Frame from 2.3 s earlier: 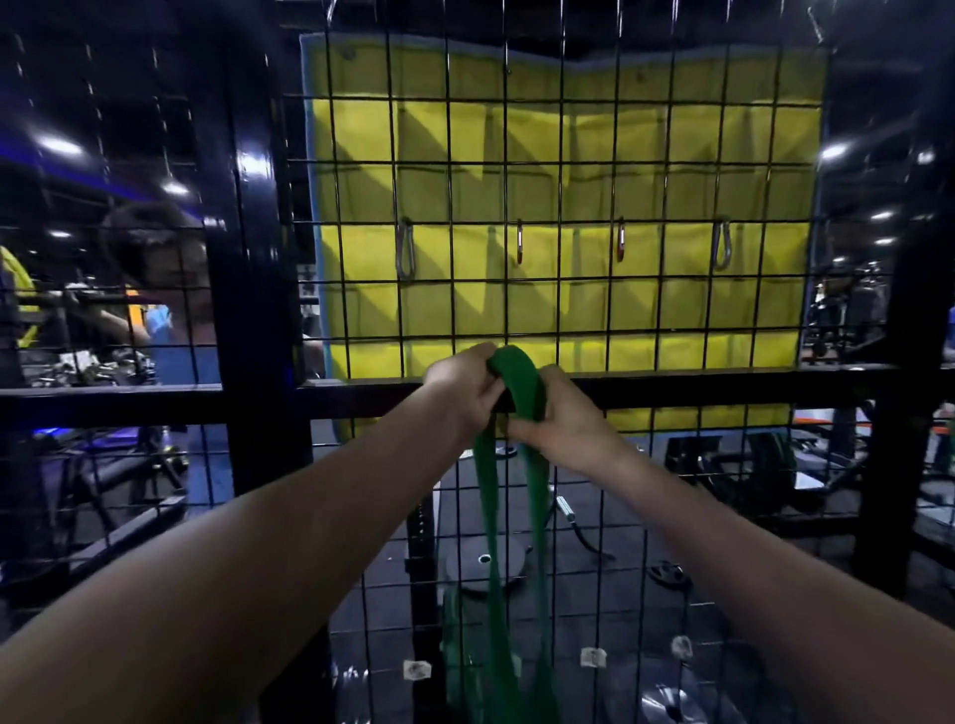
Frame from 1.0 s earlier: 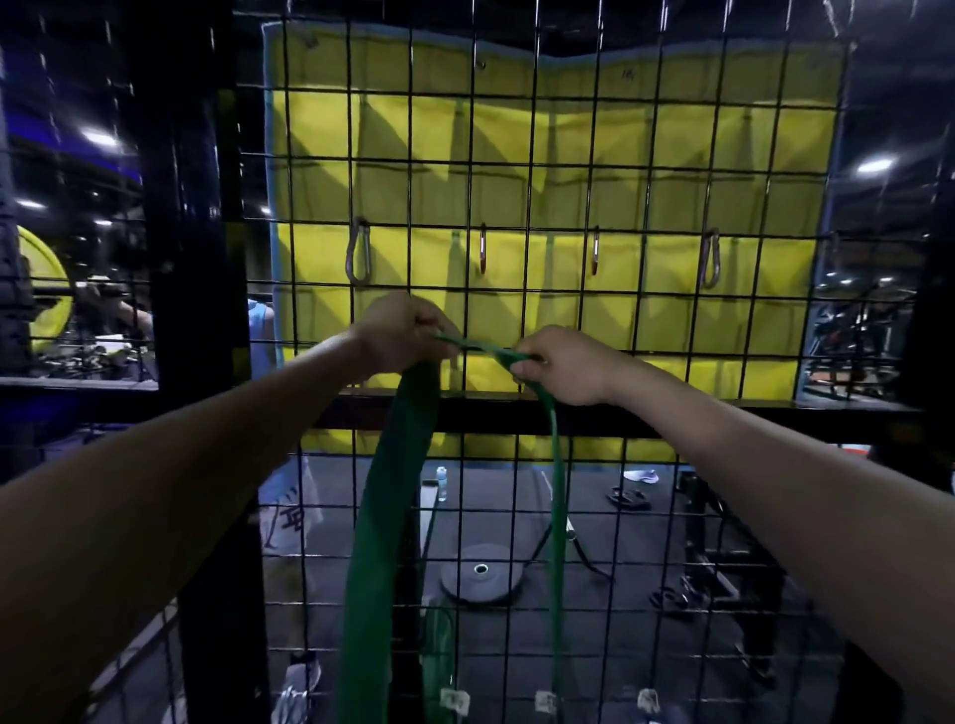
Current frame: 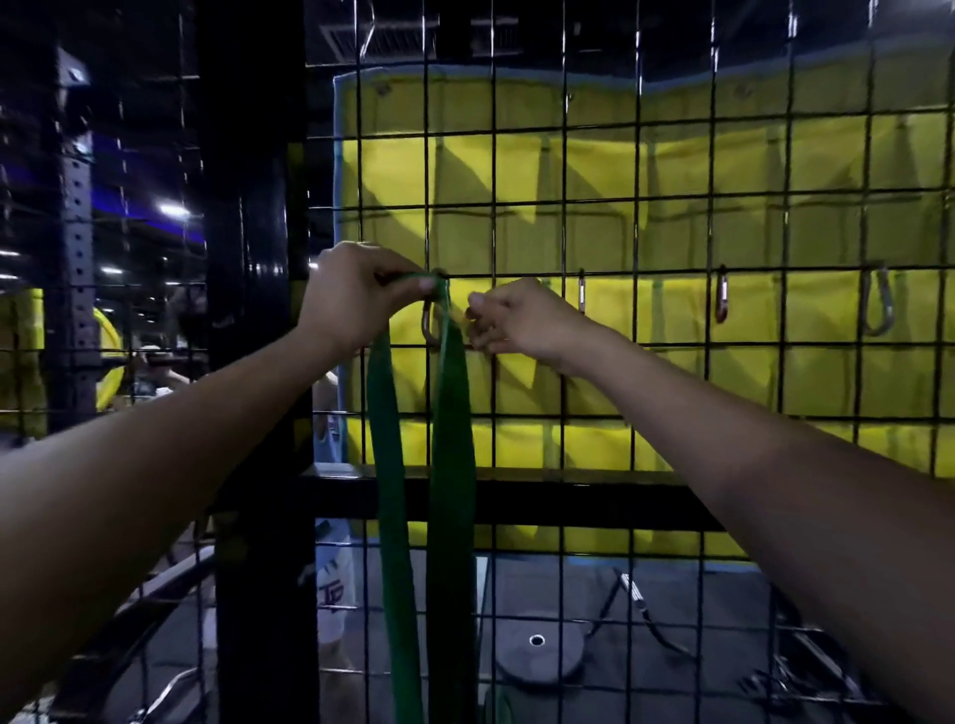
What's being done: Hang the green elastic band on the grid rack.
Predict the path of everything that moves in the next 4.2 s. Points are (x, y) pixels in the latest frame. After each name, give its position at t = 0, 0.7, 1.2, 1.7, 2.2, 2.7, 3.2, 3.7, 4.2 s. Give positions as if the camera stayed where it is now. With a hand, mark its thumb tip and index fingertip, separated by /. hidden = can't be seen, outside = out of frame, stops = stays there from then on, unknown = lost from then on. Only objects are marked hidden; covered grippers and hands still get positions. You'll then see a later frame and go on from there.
green elastic band: (451, 478) (426, 462) (450, 466) (448, 466) (451, 462) (438, 466) (442, 463) (424, 473) (418, 475)
left hand: (435, 279)/(426, 269) (424, 280)/(422, 269) (423, 282)/(421, 273) (433, 278)/(429, 283) (433, 270)/(408, 293) (431, 275)/(395, 301) (422, 303)/(406, 326) (407, 294)/(414, 297) (415, 309)/(421, 319)
right hand: (466, 296)/(464, 329) (422, 290)/(440, 294) (427, 282)/(440, 292) (434, 284)/(440, 295) (437, 285)/(443, 298) (433, 284)/(448, 306) (423, 285)/(446, 305) stops

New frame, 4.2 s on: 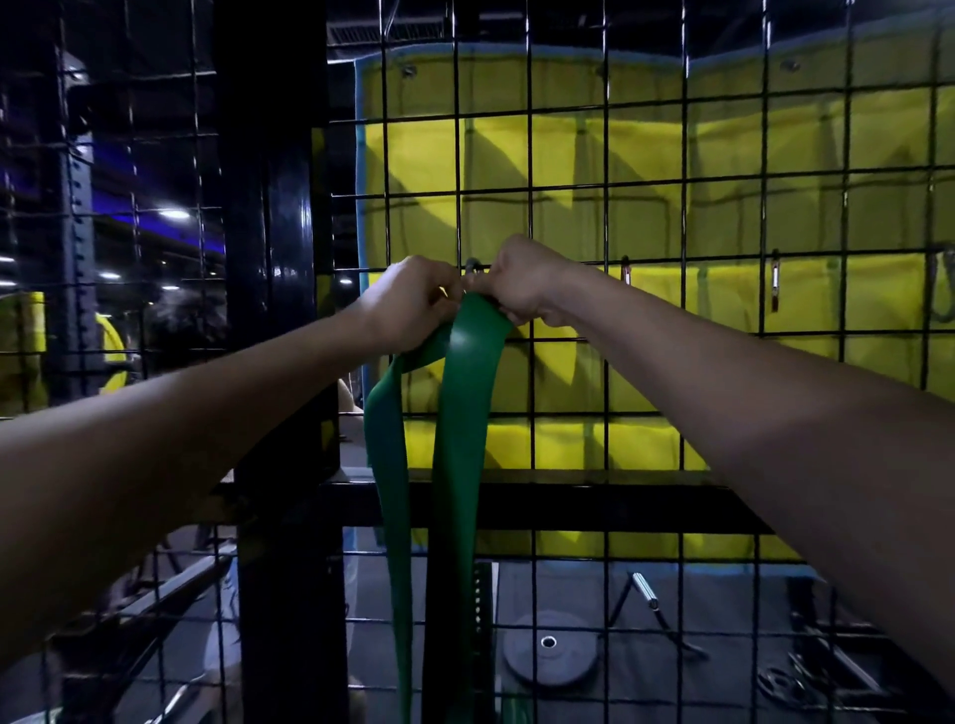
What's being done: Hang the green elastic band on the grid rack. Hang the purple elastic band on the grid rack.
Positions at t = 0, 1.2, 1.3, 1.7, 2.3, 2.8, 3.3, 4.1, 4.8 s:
green elastic band: (457, 478) (507, 486) (510, 490) (507, 500) (496, 516) (515, 548) (516, 645) hidden hidden
left hand: (448, 301)/(456, 311) (499, 310)/(476, 343) (502, 315)/(479, 342) (500, 317)/(475, 321) (445, 317)/(465, 299) (468, 347)/(455, 288) (463, 447)/(460, 384) outside unknown
right hand: (459, 276)/(486, 293) (458, 276)/(488, 292) (459, 274)/(486, 291) (464, 288)/(477, 317) (477, 345)/(482, 325) (493, 376)/(494, 308) (546, 473)/(541, 397) outside unknown

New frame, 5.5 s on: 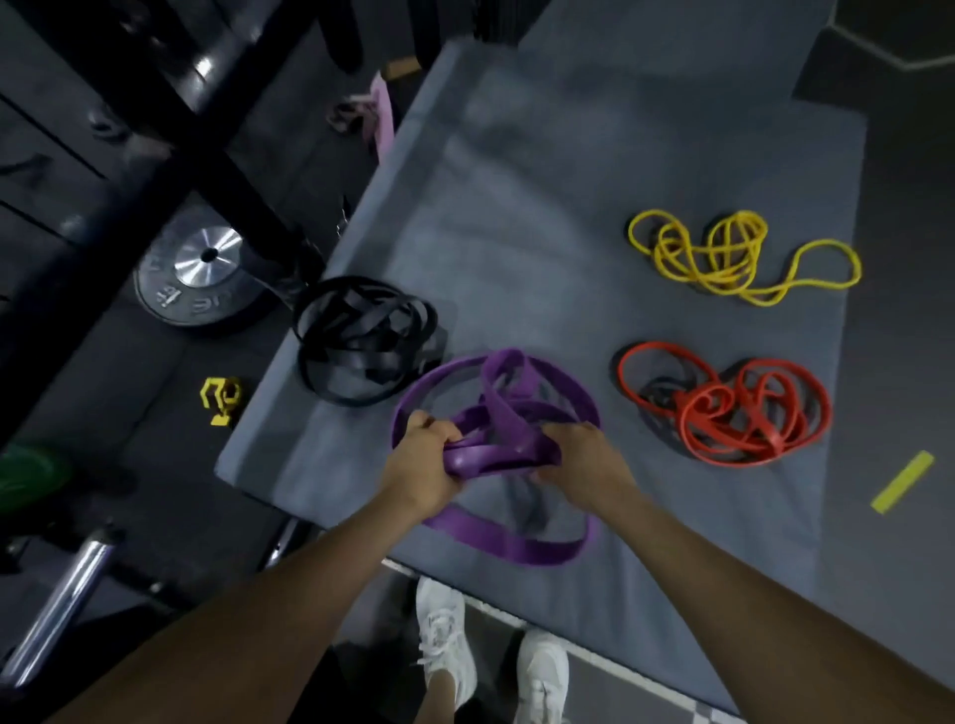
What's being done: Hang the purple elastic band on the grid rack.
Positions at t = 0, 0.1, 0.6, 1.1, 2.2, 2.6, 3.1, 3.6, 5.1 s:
purple elastic band: (500, 452) (496, 440) outside hidden hidden hidden hidden hidden hidden
left hand: (470, 474)/(461, 441) (459, 466)/(448, 426) outside unknown
right hand: (535, 472)/(537, 445) (528, 462)/(531, 419) unknown

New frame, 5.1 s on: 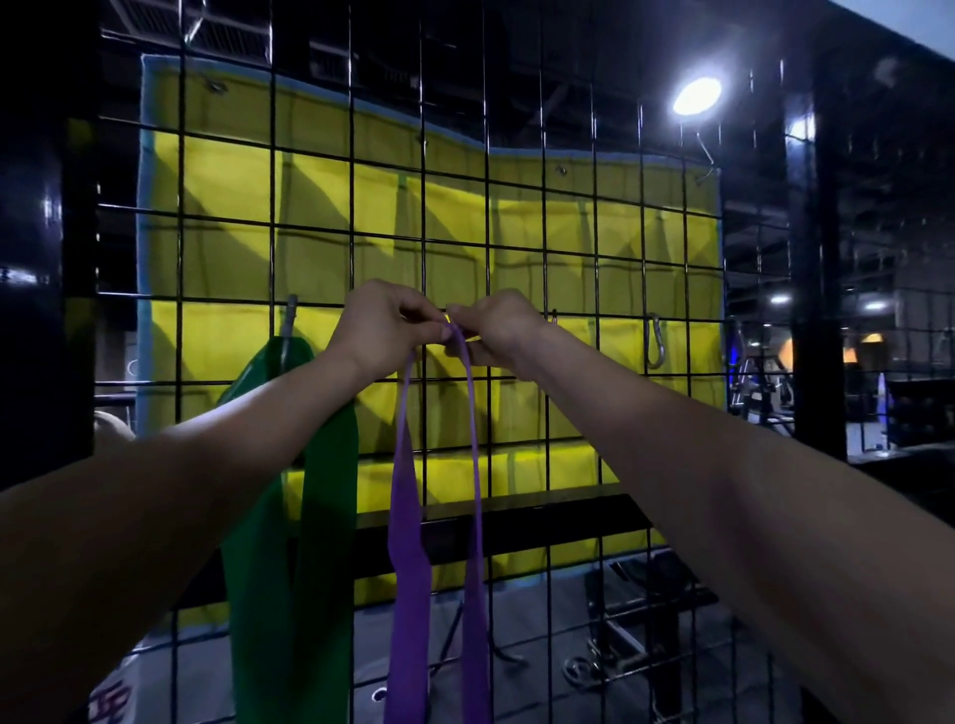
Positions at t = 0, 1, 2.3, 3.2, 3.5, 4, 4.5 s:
purple elastic band: (410, 522) (433, 522) stops
left hand: (450, 328)/(447, 319) (462, 311)/(461, 302) (448, 309)/(449, 303) (449, 325)/(449, 332) (447, 337)/(438, 355) (448, 343)/(444, 338) (454, 335)/(459, 329)
right hand: (450, 312)/(453, 324) (464, 322)/(462, 333) (447, 321)/(459, 327) (443, 315)/(456, 331) (445, 314)/(457, 336) (457, 322)/(461, 336) (460, 349)/(452, 338)

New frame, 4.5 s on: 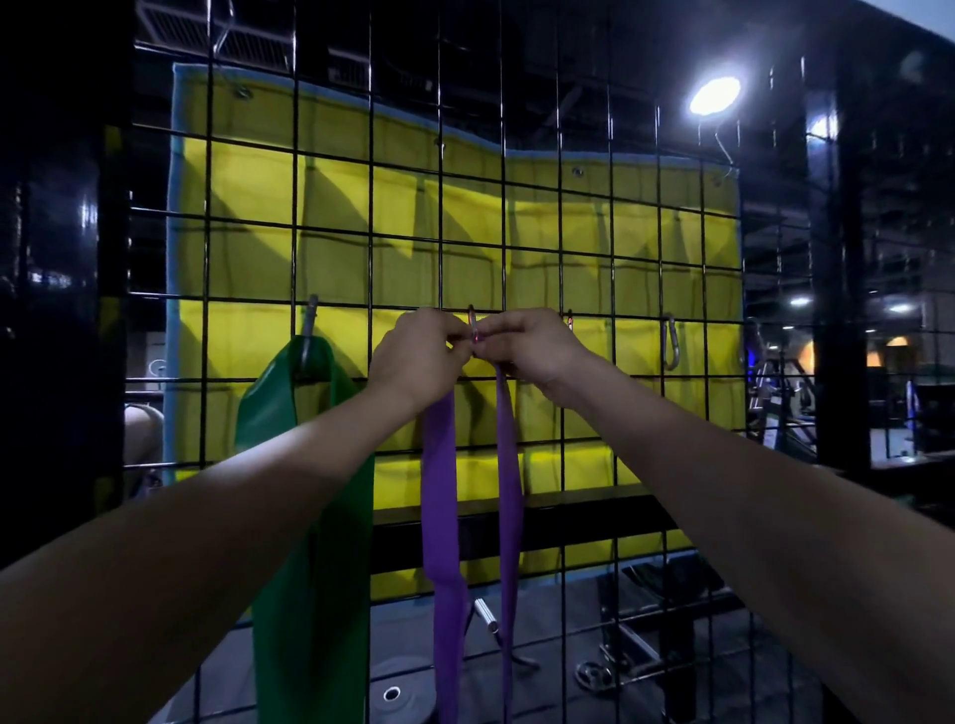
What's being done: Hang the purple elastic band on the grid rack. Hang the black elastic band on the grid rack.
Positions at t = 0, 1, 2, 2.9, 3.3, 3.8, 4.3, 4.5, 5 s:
purple elastic band: (448, 522) (461, 553) (580, 517) stops
black elastic band: hidden hidden outside outside outside outside outside outside (861, 718)
left hand: (469, 336)/(474, 330) (467, 376)/(473, 326) (633, 643)/(627, 571) outside outside outside outside outside (921, 509)/(933, 480)
right hand: (475, 350)/(468, 339) (490, 393)/(478, 334) (677, 672)/(661, 596) outside outside outside outside outside outside

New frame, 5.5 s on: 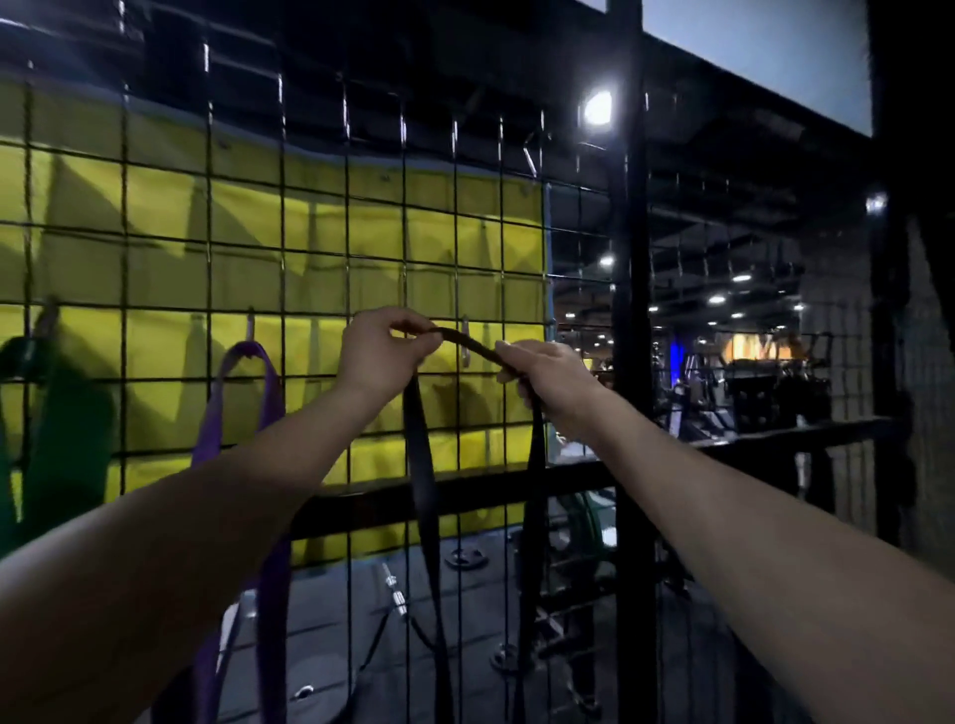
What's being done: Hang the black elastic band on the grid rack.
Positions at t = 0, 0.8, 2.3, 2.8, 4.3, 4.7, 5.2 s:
black elastic band: (425, 500) (351, 472) (346, 467) (351, 470) (368, 550) (377, 597) (398, 651)
left hand: (439, 332)/(436, 326) (346, 320)/(347, 310) (351, 322)/(351, 312) (354, 334)/(361, 332) (362, 450)/(339, 385) (361, 496)/(352, 476) (371, 647)/(376, 638)
right hand: (496, 343)/(490, 359) (359, 314)/(364, 332) (346, 328)/(360, 335) (353, 316)/(367, 336) (375, 434)/(398, 422) (407, 474)/(404, 468) (423, 637)/(432, 625)

